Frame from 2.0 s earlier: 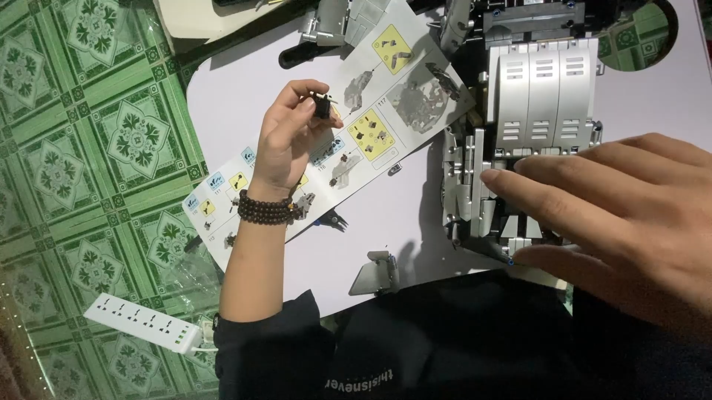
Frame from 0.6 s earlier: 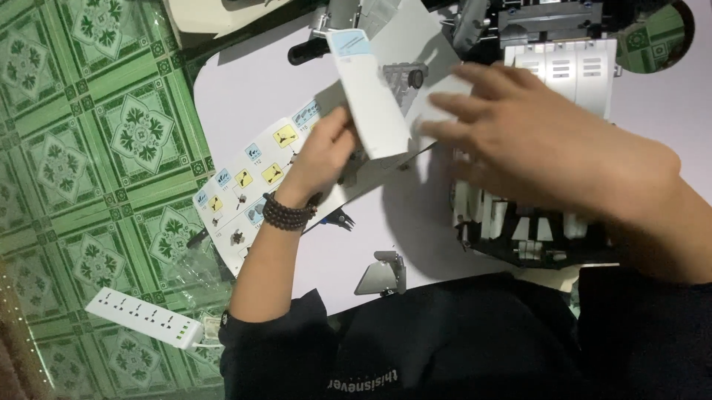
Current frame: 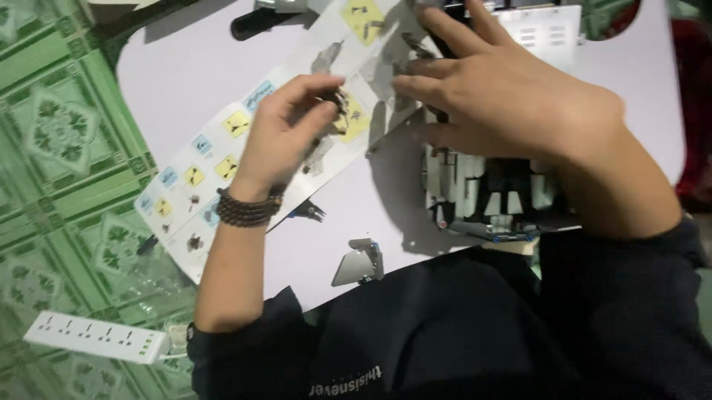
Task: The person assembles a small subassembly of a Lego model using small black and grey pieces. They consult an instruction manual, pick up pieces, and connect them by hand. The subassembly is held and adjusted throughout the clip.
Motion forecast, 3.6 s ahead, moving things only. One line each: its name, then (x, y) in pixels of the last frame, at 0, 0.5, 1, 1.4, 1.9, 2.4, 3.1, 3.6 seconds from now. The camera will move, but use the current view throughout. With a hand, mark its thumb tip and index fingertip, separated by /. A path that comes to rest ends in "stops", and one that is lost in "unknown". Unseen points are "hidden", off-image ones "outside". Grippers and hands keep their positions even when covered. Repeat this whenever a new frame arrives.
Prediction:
small black Lego subassembly with white rod: (337, 102) (357, 103) (352, 98) (350, 92) (253, 56) (250, 64) (245, 61) (243, 78)
large silver and black Lego car model: (517, 67) (517, 67) (525, 56) (517, 48) (537, 79) (561, 98) (609, 121) (575, 108)
Lego instruction manual: (295, 128) (278, 134) stops
left hand: (333, 111)/(342, 81) (350, 108)/(356, 83) (346, 101)/(351, 76) (344, 98)/(351, 73) (240, 57)/(247, 33) (235, 68)/(246, 41) (231, 64)/(243, 37) (228, 80)/(240, 56)
right hand: (427, 139)/(402, 80) (591, 113)/(623, 70) (456, 105)/(546, 0) (480, 87)/outside (506, 119)/(539, 26) (585, 169)/(604, 79) (677, 207)/(637, 106) (692, 152)/(602, 95)

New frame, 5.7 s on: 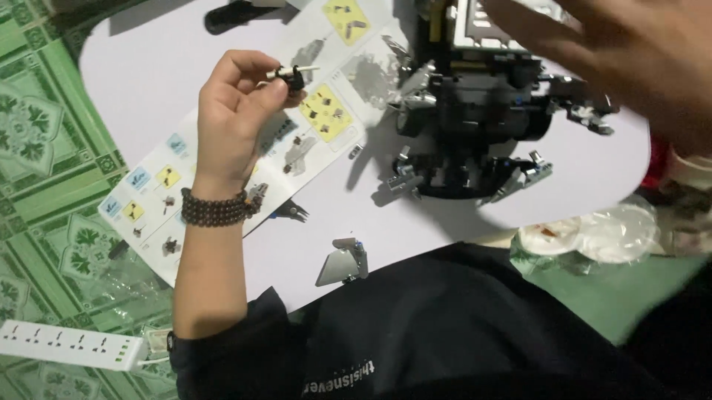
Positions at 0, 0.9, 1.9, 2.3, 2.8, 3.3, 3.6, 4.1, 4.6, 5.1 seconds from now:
small black Lego subassembly with white rod: (291, 78) (349, 188) (356, 181) (353, 179) (351, 183) (211, 101) (219, 113) (232, 134) (217, 121) (222, 124)
large silver and black Lego car model: (489, 72) (493, 67) (486, 48) (489, 50) (481, 49) (491, 55) (477, 61) (473, 61) (471, 60) (480, 59)
left hand: (280, 90)/(275, 64) (343, 203)/(345, 184) (350, 194)/(353, 180) (350, 187)/(350, 178) (346, 195)/(357, 179) (205, 109)/(201, 88) (294, 157)/(311, 141) (216, 135)/(246, 114) (200, 122)/(218, 102) (219, 134)/(211, 109)
right hand: (517, 43)/outside (401, 174)/(395, 157) (395, 176)/(397, 156) (402, 175)/(407, 159) (406, 170)/(422, 158) (395, 174)/(399, 156) (391, 174)/(403, 154) (394, 156)/(384, 153) (390, 168)/(383, 148) (389, 177)/(399, 138)

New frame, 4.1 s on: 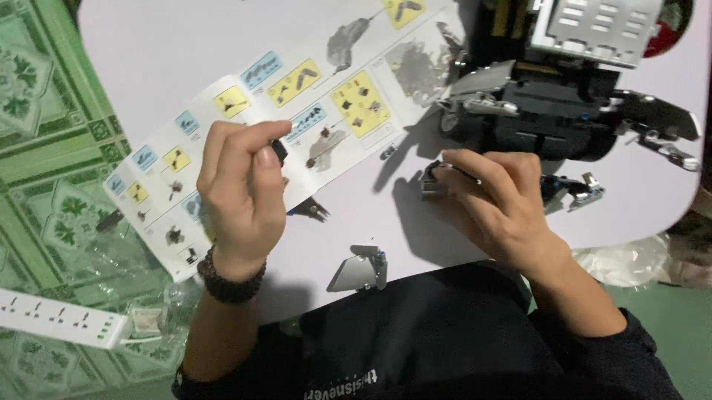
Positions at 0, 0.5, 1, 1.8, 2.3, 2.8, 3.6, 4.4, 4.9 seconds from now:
small black Lego subassembly with white rod: (277, 150) (260, 133) (262, 130) (261, 128) (266, 132) (271, 134) (275, 137) (273, 133) (279, 137)
left hand: (261, 152)/(292, 126) (243, 136)/(262, 109) (258, 142)/(250, 113) (253, 132)/(255, 109) (260, 138)/(266, 111) (265, 140)/(271, 116) (267, 145)/(273, 122) (266, 136)/(271, 115) (271, 144)/(279, 119)
right hand: (447, 179)/(436, 176) (436, 187)/(434, 168) (431, 195)/(454, 159) (447, 192)/(478, 164) (442, 193)/(465, 165) (438, 171)/(445, 150) (442, 170)/(444, 154) (433, 200)/(448, 145) (425, 193)/(440, 154)

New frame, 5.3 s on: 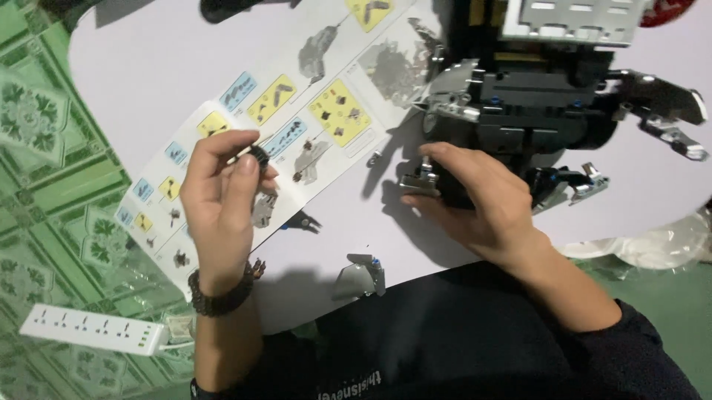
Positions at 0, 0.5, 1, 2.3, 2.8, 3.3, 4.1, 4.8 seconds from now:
small black Lego subassembly with white rod: (257, 156) (363, 194) (421, 185) (433, 203) (436, 190) (437, 189) (433, 189) (426, 195)
large silver and black Lego car model: (540, 76) (543, 73) (545, 79) (546, 76) (561, 84) (563, 86) (553, 82) (556, 84)
left hand: (252, 164)/(253, 137) (369, 206)/(368, 162) (429, 195)/(423, 167) (424, 228)/(426, 203) (434, 211)/(441, 176) (423, 205)/(426, 176) (423, 205)/(421, 165) (420, 205)/(424, 161)
right hand: (409, 193)/(429, 146) (425, 199)/(446, 154) (439, 192)/(449, 170) (439, 212)/(442, 196) (443, 199)/(445, 190) (448, 198)/(481, 163) (450, 198)/(450, 180) (442, 207)/(451, 182)

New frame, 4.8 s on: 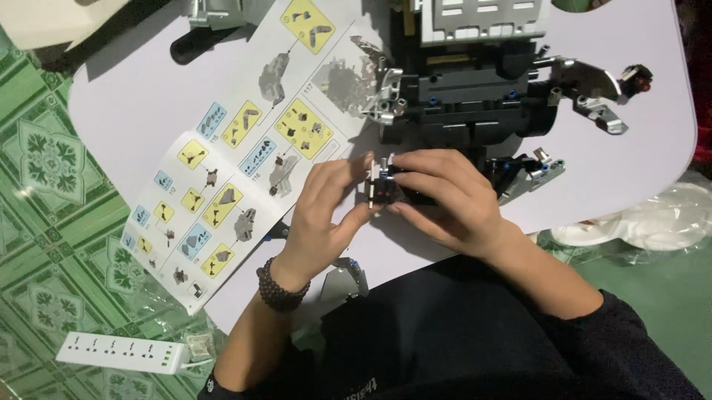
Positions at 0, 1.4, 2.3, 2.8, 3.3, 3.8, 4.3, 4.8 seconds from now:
small black Lego subassembly with white rod: (377, 190) (381, 194) (387, 209) (388, 211) (381, 207) (376, 195) (354, 198) (344, 216)
large silver and black Lego car model: (473, 69) (465, 75) (474, 67) (477, 68) (475, 71) (476, 71) (475, 73) (537, 52)
left hand: (377, 201)/(370, 159) (377, 204)/(384, 177) (390, 217)/(389, 188) (391, 217)/(388, 192) (385, 215)/(383, 189) (379, 205)/(376, 186) (360, 206)/(354, 188) (353, 229)/(336, 207)
right hand: (394, 200)/(393, 174) (389, 194)/(385, 189) (400, 211)/(401, 206) (403, 217)/(403, 219) (408, 209)/(405, 201) (427, 183)/(413, 163) (398, 191)/(391, 165) (438, 200)/(423, 179)

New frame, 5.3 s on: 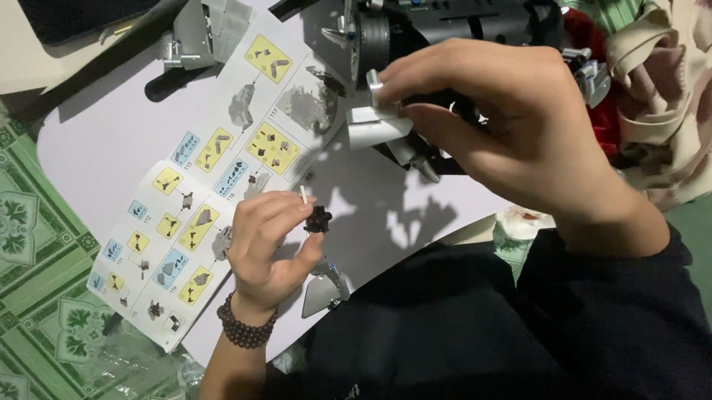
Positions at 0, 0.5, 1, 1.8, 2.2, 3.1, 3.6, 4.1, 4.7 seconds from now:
small black Lego subassembly with white rod: (317, 219) (331, 225) (326, 230) (317, 228) (316, 230) (343, 235) (358, 240) (361, 241) (364, 240)
large silver and black Lego car model: (462, 33) (434, 69) (419, 67) outside outside (405, 67) (408, 82) (403, 88) (407, 91)
left hand: (326, 230)/(310, 209) (338, 238)/(324, 218) (333, 245)/(320, 227) (326, 245)/(312, 219) (325, 244)/(313, 222) (345, 245)/(340, 224) (355, 247)/(354, 228) (362, 250)/(363, 230) (364, 249)/(363, 227)
right hand: (407, 126)/(387, 97) (531, 101)/(506, 82) (382, 111)/(377, 126) (557, 91)/(550, 80) (477, 156)/(463, 126) (394, 208)/(385, 193) (380, 215)/(379, 200) (374, 205)/(369, 199) (373, 208)/(372, 203)

